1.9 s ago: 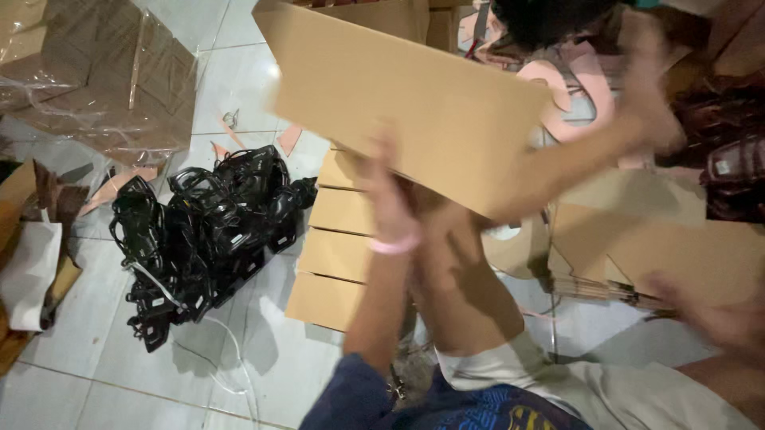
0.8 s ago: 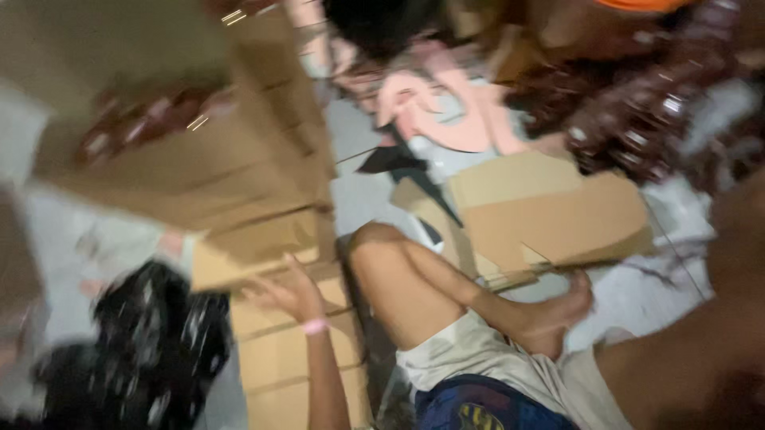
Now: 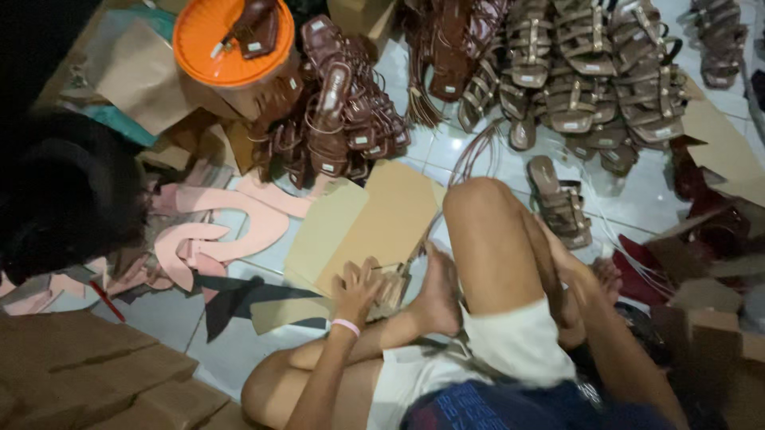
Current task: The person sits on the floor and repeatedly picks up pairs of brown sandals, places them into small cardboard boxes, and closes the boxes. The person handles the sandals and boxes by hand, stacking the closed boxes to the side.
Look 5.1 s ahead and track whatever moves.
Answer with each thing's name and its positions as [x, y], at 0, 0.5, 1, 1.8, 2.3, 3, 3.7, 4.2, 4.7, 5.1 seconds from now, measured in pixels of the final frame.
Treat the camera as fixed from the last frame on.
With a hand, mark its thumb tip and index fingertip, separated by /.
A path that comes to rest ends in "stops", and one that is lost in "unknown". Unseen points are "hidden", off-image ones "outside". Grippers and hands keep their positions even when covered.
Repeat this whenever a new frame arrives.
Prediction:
folding tan cardboard shoebox: [365, 233] [380, 235] [361, 247] [369, 251] [378, 235] [349, 236] [356, 216] stops
left hand: [368, 291]/[379, 275] [357, 310]/[361, 302] [338, 286]/[315, 278] [340, 272]/[315, 259] [357, 272]/[344, 270] [287, 265]/[289, 258] [462, 246]/[453, 227] [598, 205]/[585, 167] [727, 135]/outside [682, 132]/[705, 90]
right hand: [540, 215]/[521, 222] [492, 263]/[496, 244] [371, 267]/[383, 251] [402, 246]/[397, 233] [404, 233]/[401, 208] [398, 249]/[392, 238] [518, 188]/[535, 172] [702, 113]/[707, 101] [684, 111]/[703, 88] [675, 118]/[688, 111]

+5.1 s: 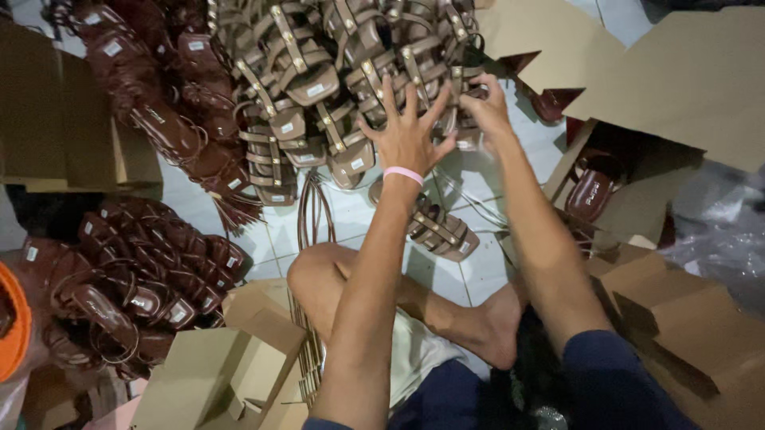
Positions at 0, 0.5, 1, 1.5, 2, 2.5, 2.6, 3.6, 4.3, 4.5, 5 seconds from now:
brown strappy studded sandal: [466, 78] [489, 106] [318, 348] outside outside outside outside outside outside outside [211, 415]
brown strappy studded sandal: [463, 42] [506, 46] [338, 277] outside outside outside outside [277, 405] [309, 390] [316, 372] [318, 336]
left hand: [454, 139]/[445, 89] [442, 137]/[429, 89] [273, 412]/[275, 369] outside outside outside outside outside outside outside outside
right hand: [456, 100]/[466, 82] [488, 129]/[504, 94] [344, 377]/[337, 335] [236, 427]/[220, 386] outside outside outside [282, 381]/[282, 393] [314, 380]/[298, 374] [325, 356]/[308, 353] [336, 322]/[326, 306]

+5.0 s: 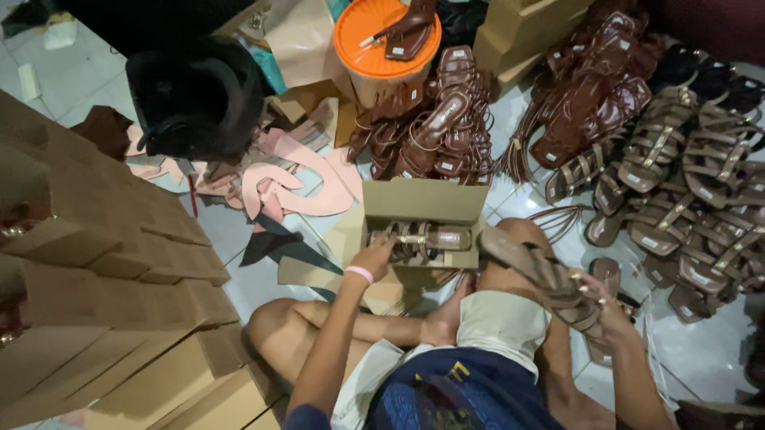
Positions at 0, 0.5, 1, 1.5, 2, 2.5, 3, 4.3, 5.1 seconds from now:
folding tan cardboard shoebox: [422, 227] [422, 227] [422, 227] [422, 227] [422, 227] [422, 227] [422, 227] [405, 228] [372, 258]
brown strappy studded sandal: [418, 240] [411, 264] [411, 264] [411, 264] hidden hidden hidden hidden hidden
brown strappy studded sandal: [544, 277] [455, 304] [438, 333] [432, 292] [422, 254] [423, 243] [420, 254] [419, 249] [374, 262]
left hand: [382, 261]/[392, 241] [400, 312]/[422, 283] [400, 316]/[413, 288] [397, 315]/[404, 286] [387, 281]/[392, 249] [378, 266]/[394, 232] [377, 280]/[381, 260] [384, 274]/[378, 242] [370, 278]/[333, 248]
right hand: [588, 281]/[567, 269] [467, 301]/[448, 280] [458, 323]/[432, 306] [469, 273]/[452, 265] [458, 264]/[448, 237] [452, 262]/[444, 238] [460, 260]/[449, 247] [457, 258]/[450, 230] [388, 253]/[369, 229]

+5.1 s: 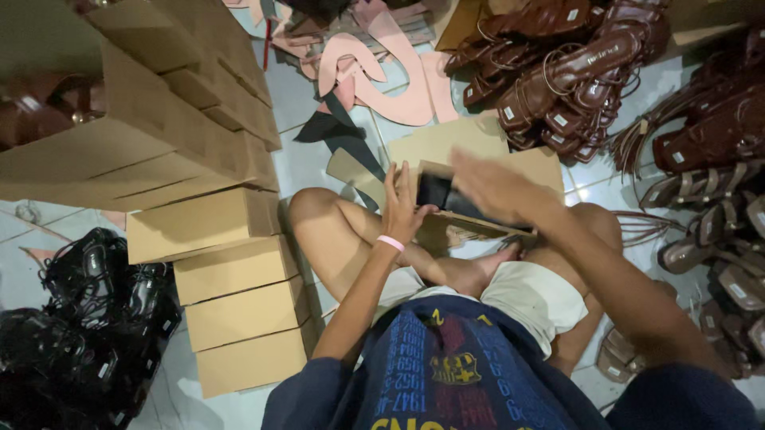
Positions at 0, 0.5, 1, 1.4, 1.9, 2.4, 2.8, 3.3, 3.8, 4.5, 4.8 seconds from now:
folding tan cardboard shoebox: [472, 191] [477, 193] [460, 204] [442, 204] [191, 302] [203, 274] stops
folding tan cardboard shoebox: hidden hidden hidden hidden [418, 219] [418, 219] [461, 173] [499, 173] [449, 201] [459, 193] [460, 188]
left hand: [430, 209]/[408, 165] [439, 223]/[453, 214] [430, 231]/[445, 214] [418, 238]/[398, 220] [185, 329]/[168, 333] [184, 287]/[164, 301] [417, 233]/[444, 214] [417, 246]/[443, 226] [408, 206]/[393, 178] [419, 198]/[409, 169] [419, 206]/[416, 195]
right hand: [463, 191]/[454, 158] [497, 245]/[473, 203] [495, 248]/[472, 214] [458, 242]/[471, 178] [270, 360]/[234, 318] [357, 308]/[346, 288] [439, 273]/[434, 254] [482, 251]/[491, 226] [462, 214]/[477, 194] [490, 218]/[489, 197] [497, 206]/[496, 194]

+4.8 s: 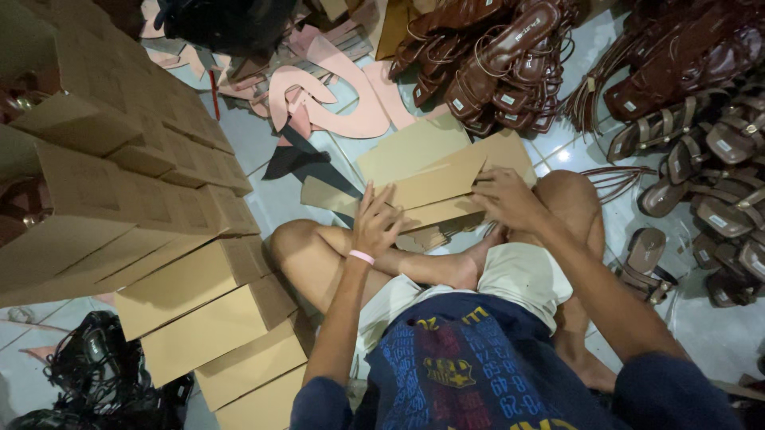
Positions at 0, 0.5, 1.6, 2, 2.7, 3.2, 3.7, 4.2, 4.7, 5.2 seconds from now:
folding tan cardboard shoebox: [436, 191] [446, 207] [464, 238] [464, 216] [434, 182] stops
brown strappy studded sandal: hidden hidden outside outside outside [476, 239] [406, 256] [420, 273] [419, 241] [430, 218]
brown strappy studded sandal: hidden hidden outside outside outside [572, 211] [512, 238] [528, 262] [489, 234] [558, 215]
left hand: [402, 216]/[397, 206] [400, 210]/[391, 195] [430, 224]/[389, 218] [469, 254]/[467, 227] [536, 276]/[537, 251] [455, 271]/[448, 231] [380, 298]/[370, 254] [389, 316]/[383, 274] [373, 253]/[378, 229] [384, 229]/[385, 197]
right hand: [478, 199]/[474, 187] [471, 203]/[480, 172] [690, 268]/[699, 272] outside outside [575, 246]/[578, 202] [564, 213]/[553, 202] [599, 238]/[593, 220] [508, 236]/[504, 241] [612, 218]/[596, 207]

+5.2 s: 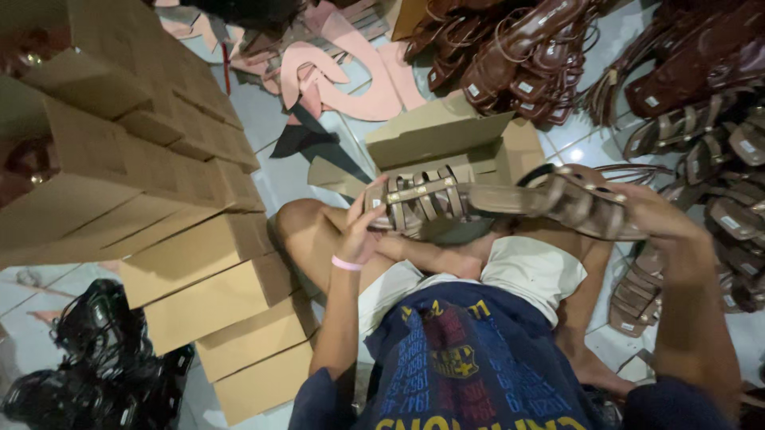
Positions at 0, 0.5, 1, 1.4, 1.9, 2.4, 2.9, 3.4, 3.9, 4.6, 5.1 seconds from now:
folding tan cardboard shoebox: [436, 153] [436, 153] [436, 153] [436, 153] [436, 153] [436, 153] [436, 153] [425, 155] [426, 159] [406, 166] [410, 179]
brown strappy studded sandal: [428, 201] [434, 195] [423, 178] [434, 175] hidden hidden hidden hidden hidden hidden hidden
brown strappy studded sandal: [559, 203] [537, 217] [525, 205] [519, 209] [438, 172] [433, 171] [435, 174] [432, 169] [431, 170] [416, 178] hidden
left hand: [382, 209]/[384, 179] [409, 220]/[412, 186] [413, 201]/[421, 188] [404, 188]/[408, 160] [402, 192]/[404, 161] [394, 200]/[388, 179] [392, 203]/[391, 187] [384, 207]/[393, 179] [396, 204]/[389, 169] [388, 205]/[361, 171] [397, 213]/[399, 200]
right hand: [613, 207]/[597, 196] [597, 209]/[576, 203] [588, 200]/[569, 194] [579, 201]/[559, 195] [520, 181]/[495, 159] [478, 178]/[466, 160] [480, 181]/[471, 163] [484, 180]/[466, 149] [469, 178]/[462, 152] [386, 152]/[366, 121] [461, 198]/[418, 186]

